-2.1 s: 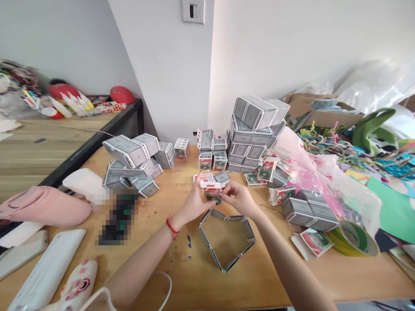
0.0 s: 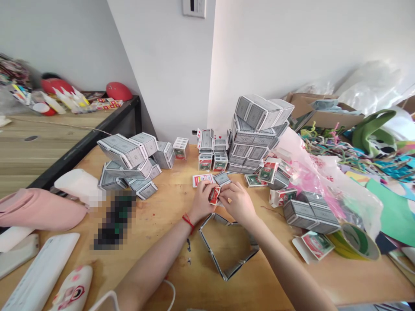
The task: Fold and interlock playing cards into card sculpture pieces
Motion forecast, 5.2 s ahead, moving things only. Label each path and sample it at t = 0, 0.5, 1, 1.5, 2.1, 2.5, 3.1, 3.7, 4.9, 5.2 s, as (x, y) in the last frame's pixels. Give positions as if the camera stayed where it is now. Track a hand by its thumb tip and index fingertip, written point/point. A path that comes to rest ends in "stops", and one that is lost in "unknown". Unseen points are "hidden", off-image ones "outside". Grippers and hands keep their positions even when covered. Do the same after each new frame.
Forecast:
red and green card box: (214, 195) (214, 194) (214, 194) (215, 195) (216, 196) (216, 196) (216, 197) (214, 190) (287, 171) (282, 175)
left hand: (216, 199)/(219, 188) (215, 197)/(216, 186) (213, 198)/(216, 187) (214, 203)/(217, 188) (218, 199)/(217, 188) (217, 197)/(217, 186) (216, 196)/(216, 186) (216, 194)/(215, 181) (134, 217)/(129, 217) (162, 207)/(160, 201)
right hand: (222, 196)/(219, 199) (223, 196)/(224, 181) (221, 202)/(218, 188) (218, 204)/(214, 188) (220, 197)/(217, 195) (221, 194)/(217, 200) (221, 196)/(216, 203) (214, 199)/(213, 185) (283, 175)/(299, 165) (274, 183)/(283, 173)

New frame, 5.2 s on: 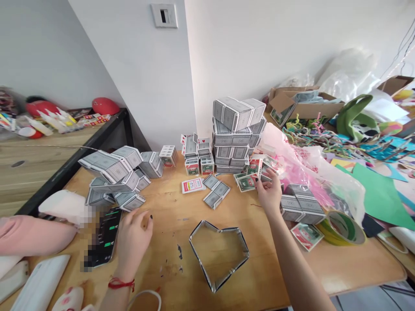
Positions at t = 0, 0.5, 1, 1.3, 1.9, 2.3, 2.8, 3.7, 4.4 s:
red and green card box: (266, 172) (243, 192) stops
left hand: (150, 219)/(148, 213) (191, 193)/(191, 180) unknown
right hand: (259, 181)/(267, 170) (231, 194)/(229, 190) (233, 196)/(231, 192) (234, 196)/(232, 193) (235, 197)/(233, 193) (235, 197)/(233, 193) (235, 198)/(233, 193) (231, 201)/(227, 196) (225, 206)/(221, 196)

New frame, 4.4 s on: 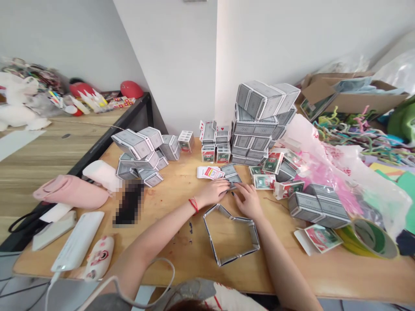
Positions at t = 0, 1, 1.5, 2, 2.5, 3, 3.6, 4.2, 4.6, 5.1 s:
flat panel of joined grey cards: (232, 180) (228, 183) (217, 183) stops
left hand: (228, 193)/(232, 191) (222, 184)/(227, 183) (209, 178)/(211, 170) (177, 195)/(173, 192) (162, 202)/(157, 208) (162, 202)/(158, 208) (164, 194)/(159, 200) stops
right hand: (236, 195)/(233, 185) (239, 190)/(239, 185) (238, 190)/(237, 183) (239, 190)/(238, 185) (239, 190)/(238, 187) (239, 190)/(238, 186) (231, 183)/(231, 176) (208, 177)/(204, 171) (205, 180)/(205, 170) (205, 181)/(205, 170)

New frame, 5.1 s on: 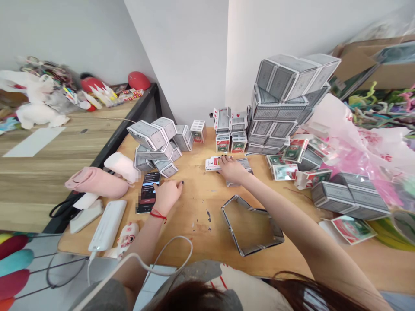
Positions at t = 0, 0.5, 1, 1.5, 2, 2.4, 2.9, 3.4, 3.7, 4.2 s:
card with red and yellow printed face: (217, 162) (218, 161) (224, 162) (226, 167) (236, 165) (252, 158) (252, 161) (255, 168) (254, 163) (253, 153)
small pile of face-up cards: (210, 165) (210, 165) (210, 165) (221, 162) (223, 166) (228, 165) (228, 165) (211, 157) stops
joker playing card: hidden hidden hidden hidden hidden hidden (226, 161) (249, 160) (246, 157) (238, 148)
left hand: (181, 183)/(177, 189) (183, 190)/(179, 196) (203, 184)/(201, 187) (224, 174)/(224, 165) (220, 158)/(219, 158) (231, 171)/(231, 161) (224, 161)/(227, 161) (237, 162)/(243, 165) (237, 163)/(241, 165) (227, 156)/(231, 153)
right hand: (220, 171)/(219, 159) (220, 171)/(220, 160) (230, 167)/(228, 167) (234, 170)/(232, 169) (240, 166)/(240, 172) (252, 159)/(250, 160) (254, 162)/(254, 160) (254, 162)/(253, 158) (256, 159)/(253, 155) (261, 155)/(257, 155)

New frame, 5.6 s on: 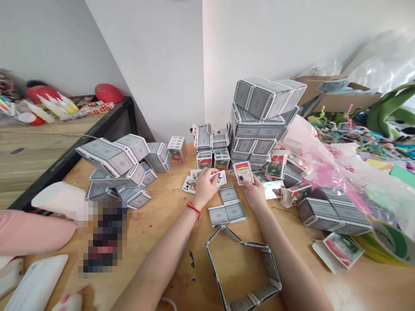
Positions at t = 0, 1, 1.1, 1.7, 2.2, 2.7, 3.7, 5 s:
flat panel of joined grey cards: (228, 208) (223, 182) (225, 174) (227, 166) (230, 171) (231, 173) stops
card with red and yellow printed face: (244, 173) (246, 173) (245, 174) (229, 189) (228, 190) (227, 191) (226, 192) (224, 194)
left hand: (217, 176)/(220, 174) (209, 169)/(204, 163) (210, 169)/(206, 162) (213, 171)/(211, 164) (214, 171)/(213, 166) stops
right hand: (242, 179)/(245, 175) (246, 178)/(245, 176) (245, 179)/(244, 176) (230, 190)/(230, 190) (228, 191)/(228, 195) (227, 192)/(226, 197) (225, 194)/(225, 197) (223, 194)/(223, 196)

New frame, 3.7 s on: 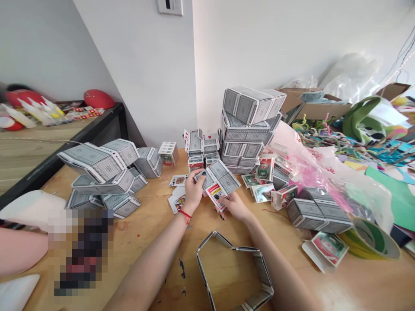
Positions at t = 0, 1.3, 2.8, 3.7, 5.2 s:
flat panel of joined grey cards: (221, 177) (222, 179) (226, 178) (232, 179) (230, 174)
card with red and yellow printed face: (217, 196) (216, 198) (221, 192) (219, 186) (227, 185)
left hand: (204, 175)/(204, 171) (204, 176)/(205, 172) (210, 180)/(210, 174) (212, 182)/(210, 177) (212, 181)/(212, 184)
right hand: (216, 198)/(217, 201) (214, 198)/(214, 200) (219, 191)/(220, 200) (227, 184)/(224, 191) (225, 187)/(227, 183)

